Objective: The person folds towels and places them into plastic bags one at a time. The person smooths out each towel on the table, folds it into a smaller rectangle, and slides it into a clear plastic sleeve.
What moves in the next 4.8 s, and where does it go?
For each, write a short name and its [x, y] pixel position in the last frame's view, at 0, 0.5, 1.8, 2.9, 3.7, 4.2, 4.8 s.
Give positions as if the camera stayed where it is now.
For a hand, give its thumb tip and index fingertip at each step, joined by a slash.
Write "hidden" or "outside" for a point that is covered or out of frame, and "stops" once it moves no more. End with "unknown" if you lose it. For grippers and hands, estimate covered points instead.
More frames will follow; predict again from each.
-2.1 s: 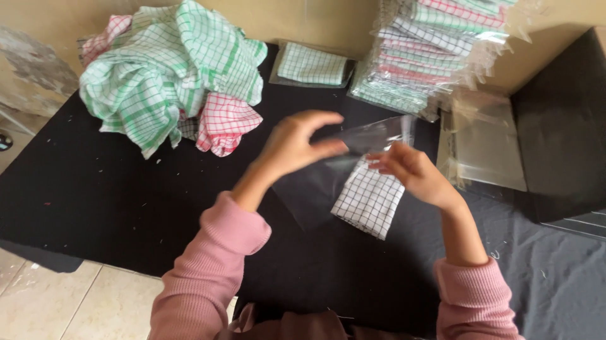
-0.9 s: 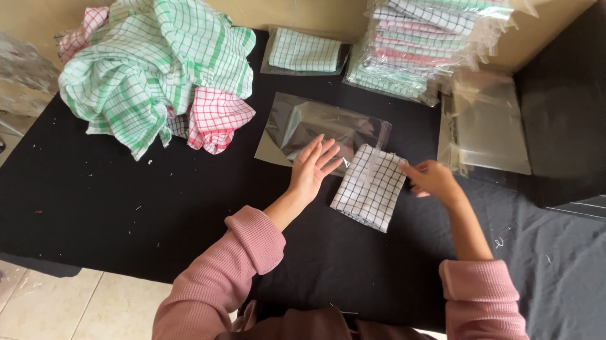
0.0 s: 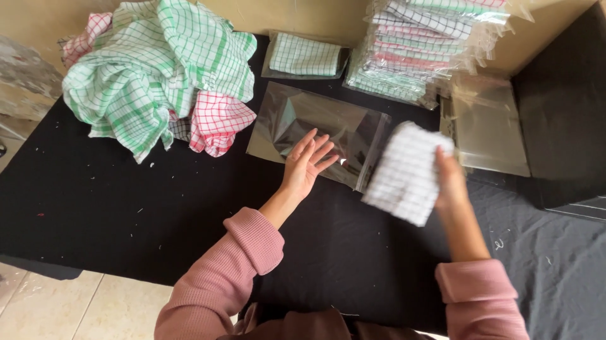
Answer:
clear plastic bag: [318, 135] [325, 140] [327, 136] [331, 136] [330, 138] [308, 127] [316, 157]
white towel with black checks: [407, 174] [396, 193] [379, 197] [379, 198] [376, 193] [358, 157] [341, 162]
left hand: [312, 141]/[315, 129] [325, 149]/[329, 137] [341, 169]/[326, 131] [348, 171]/[338, 138] [350, 174]/[347, 166] [324, 145]/[324, 142] [347, 165]/[346, 166]
right hand: [434, 144]/[429, 140] [393, 159]/[391, 151] [371, 161]/[369, 150] [377, 164]/[374, 156] [378, 166]/[400, 170] [377, 167]/[376, 161] [373, 160]/[364, 160]

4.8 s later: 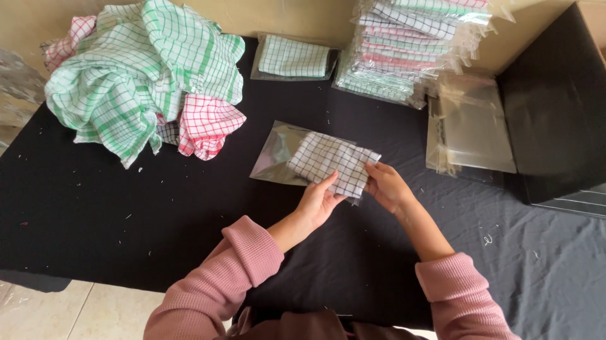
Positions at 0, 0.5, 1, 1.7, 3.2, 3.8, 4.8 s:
clear plastic bag: [309, 160] [326, 184] [331, 184] [335, 190] [357, 143] [305, 67] [301, 48]
white towel with black checks: [333, 164] [321, 183] [328, 185] [336, 194] [352, 145] [307, 66] [301, 47]
left hand: [340, 168]/[338, 168] [357, 184]/[372, 221] [329, 183]/[332, 159] [325, 171]/[326, 161] [306, 142]/[309, 136] [281, 141]/[282, 127] [281, 140]/[281, 125]
right hand: [366, 161]/[357, 161] [358, 172]/[357, 175] [336, 189]/[341, 159] [387, 162]/[405, 149] [367, 142]/[363, 138] [321, 64]/[318, 65] [322, 115]/[322, 99]

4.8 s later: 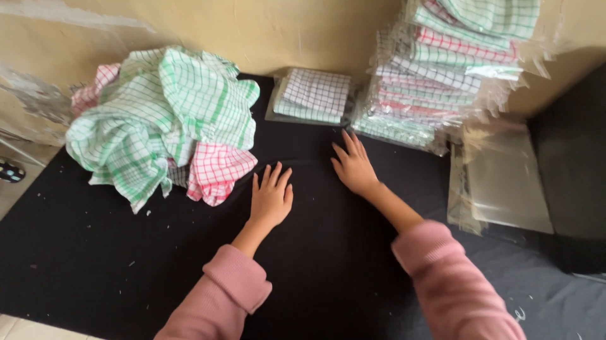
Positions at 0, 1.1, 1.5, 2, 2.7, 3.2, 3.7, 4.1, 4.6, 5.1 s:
green and white checked towel: [195, 102] [167, 147] [298, 209] [308, 218] [318, 213] [331, 198] [336, 201] [340, 244] [350, 237] [347, 214]
left hand: [289, 186]/[290, 170] [253, 149]/[264, 140] [373, 276]/[407, 280] [355, 300]/[364, 284] [263, 159]/[258, 162] [265, 176]/[242, 156] [226, 204]/[238, 195] [214, 247]/[231, 228] [300, 132]/[283, 132] [281, 107]/[279, 102]
right hand: [333, 160]/[334, 143] [405, 230]/[411, 214] [394, 276]/[407, 207] [375, 269]/[379, 267] [384, 194]/[384, 200] [431, 189]/[439, 177] [408, 279]/[399, 267] [474, 333]/[442, 301] [422, 162]/[425, 149] [452, 144]/[452, 137]

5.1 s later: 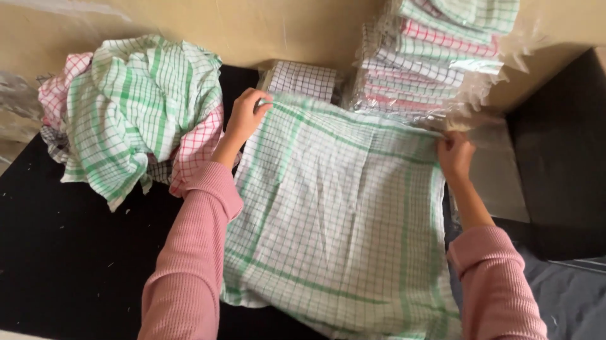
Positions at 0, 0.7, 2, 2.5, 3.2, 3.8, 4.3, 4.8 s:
green and white checked towel: [341, 212] [342, 209] [342, 220] [343, 225] [346, 211] [346, 191] [346, 190] [347, 184]
left hand: [272, 103]/[271, 98] [248, 227]/[222, 188] [219, 318]/[215, 313] [219, 318]/[209, 311] [234, 233]/[231, 227] [263, 173]/[259, 159] [347, 235]/[352, 210] [305, 200]/[295, 180]
right hand: [444, 140]/[444, 133] [422, 258]/[453, 241] [463, 335]/[445, 331] outside/[457, 339] [484, 265]/[483, 258] [444, 201]/[452, 201] [349, 222]/[352, 199] [395, 209]/[401, 191]

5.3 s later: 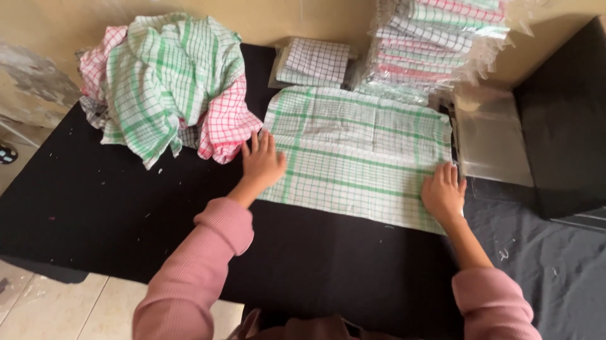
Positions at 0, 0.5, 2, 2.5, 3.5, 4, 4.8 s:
green and white checked towel: [356, 157] [350, 157] [344, 187] [343, 210] [347, 213] [347, 209] [351, 202]
left hand: [282, 155]/[271, 136] [311, 190]/[301, 158] [287, 131]/[288, 117] [253, 185]/[246, 180] [311, 202]/[311, 198] [285, 181]/[290, 161] [258, 160]/[244, 161]
right hand: [427, 178]/[439, 164] [416, 196]/[425, 175] [427, 141]/[423, 132] [474, 209]/[472, 216] [410, 222]/[395, 206] [421, 198]/[422, 187] [441, 177]/[447, 162]

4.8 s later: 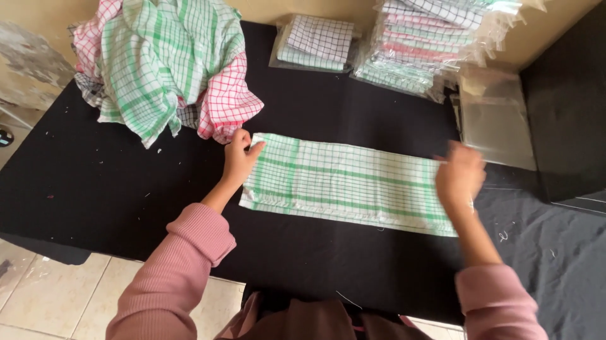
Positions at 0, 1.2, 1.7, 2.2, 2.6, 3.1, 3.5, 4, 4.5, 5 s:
green and white checked towel: [355, 185] [362, 186] [389, 188] [395, 190] [394, 189] [394, 190] [395, 190] [396, 190] [394, 192] [409, 195]
left hand: [262, 142]/[248, 142] [261, 181]/[260, 134] [353, 192]/[355, 138] [343, 192]/[349, 169] [341, 215]/[351, 173] [338, 224]/[341, 171] [336, 224]/[343, 167] [337, 186]/[325, 164] [341, 185]/[340, 149] [405, 207]/[398, 157]
right hand: [447, 160]/[455, 145] [354, 144]/[347, 134] [377, 139]/[343, 143] [373, 166]/[376, 151] [360, 193]/[383, 151] [339, 166]/[346, 146] [341, 179]/[347, 154] [365, 161]/[366, 142] [383, 154]/[370, 147] [400, 155]/[389, 164]

